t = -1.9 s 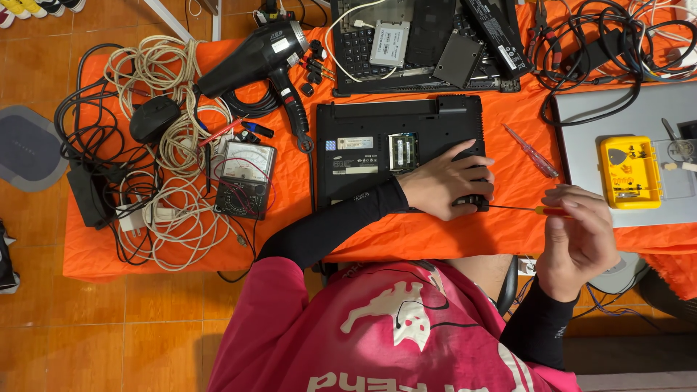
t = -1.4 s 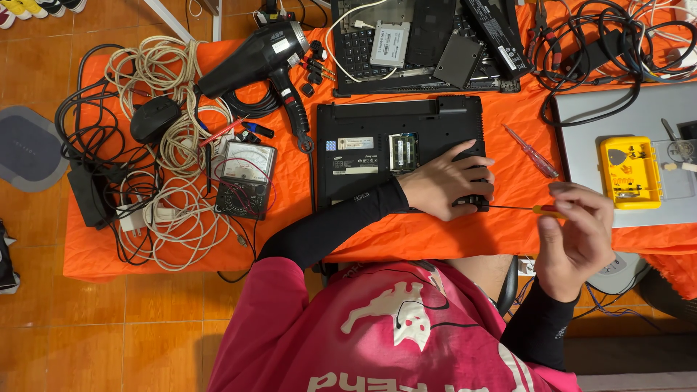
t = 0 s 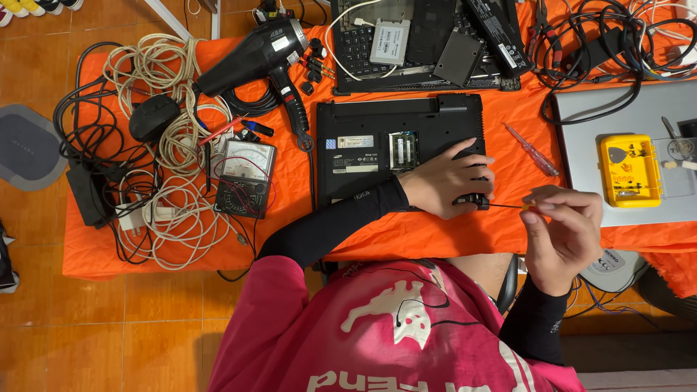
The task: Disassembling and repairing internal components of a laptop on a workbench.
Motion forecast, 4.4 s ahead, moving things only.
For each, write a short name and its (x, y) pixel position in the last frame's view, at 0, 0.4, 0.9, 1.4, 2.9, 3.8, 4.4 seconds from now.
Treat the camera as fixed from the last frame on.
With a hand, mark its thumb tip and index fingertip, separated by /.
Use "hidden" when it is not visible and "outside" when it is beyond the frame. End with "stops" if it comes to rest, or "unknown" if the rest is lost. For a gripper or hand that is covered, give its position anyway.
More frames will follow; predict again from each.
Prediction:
right hand: (522, 209)/(541, 206) (529, 210)/(546, 200) (534, 210)/(553, 204) (527, 209)/(547, 208) (535, 209)/(555, 205) (540, 207)/(559, 201) (539, 212)/(557, 203)

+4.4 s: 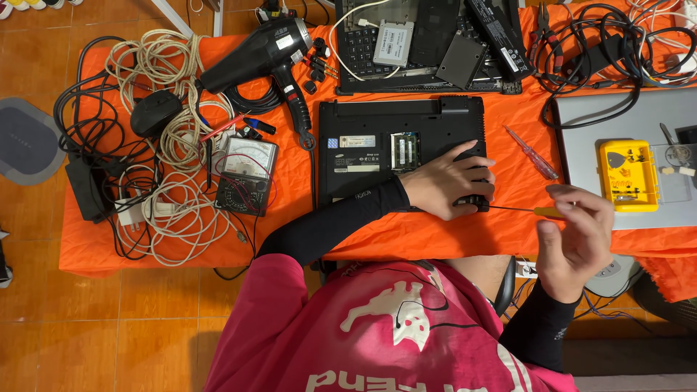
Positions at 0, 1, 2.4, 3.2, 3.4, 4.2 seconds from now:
right hand: (541, 214)/(559, 205) (545, 208)/(561, 208) (539, 207)/(561, 203) (534, 208)/(553, 206) (537, 206)/(552, 199) (529, 206)/(545, 196)

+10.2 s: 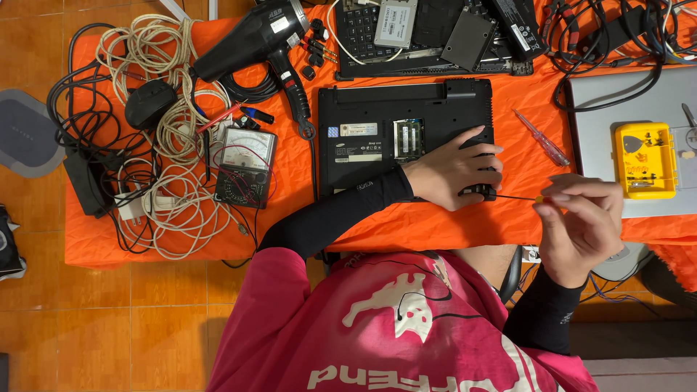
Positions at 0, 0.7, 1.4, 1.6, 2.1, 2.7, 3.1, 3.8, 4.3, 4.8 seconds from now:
yellow-handled screwdriver: (536, 199) (533, 196) (539, 196) (549, 203) (552, 221) (554, 230) (540, 225) (528, 207) (586, 194) (510, 145)
left hand: (477, 200)/(491, 190) (476, 198)/(490, 189) (479, 198)/(492, 190) (475, 200)/(491, 184) (463, 193)/(477, 182) (463, 197)/(474, 185) (465, 196)/(483, 184) (466, 199)/(481, 186) (468, 193)/(485, 174) (472, 195)/(482, 184)
right hand: (543, 198)/(558, 196) (550, 202)/(558, 197) (558, 198)/(571, 187) (559, 207)/(580, 202) (572, 237)/(602, 236) (579, 242)/(592, 244) (552, 229)/(557, 231) (517, 206)/(530, 207) (597, 215)/(604, 208) (512, 173)/(515, 162)

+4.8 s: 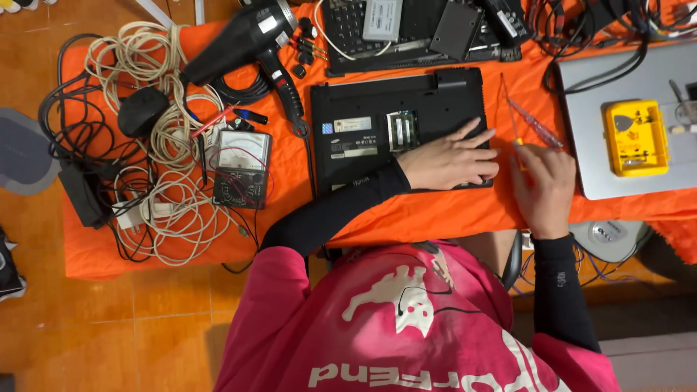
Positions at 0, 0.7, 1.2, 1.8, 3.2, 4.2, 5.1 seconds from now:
clear red tester screwdriver: (536, 125) (536, 125) (536, 125) (536, 125) (536, 125) (556, 128) (529, 194)
left hand: (479, 184)/(489, 172) (483, 180)/(493, 166) (479, 173)/(484, 158) stops
right hand: (519, 159)/(521, 148) (508, 170)/(509, 152) (496, 181)/(501, 162) (489, 185)/(491, 172) (489, 188)/(492, 177) (567, 151)/(576, 147) (530, 205)/(536, 200)

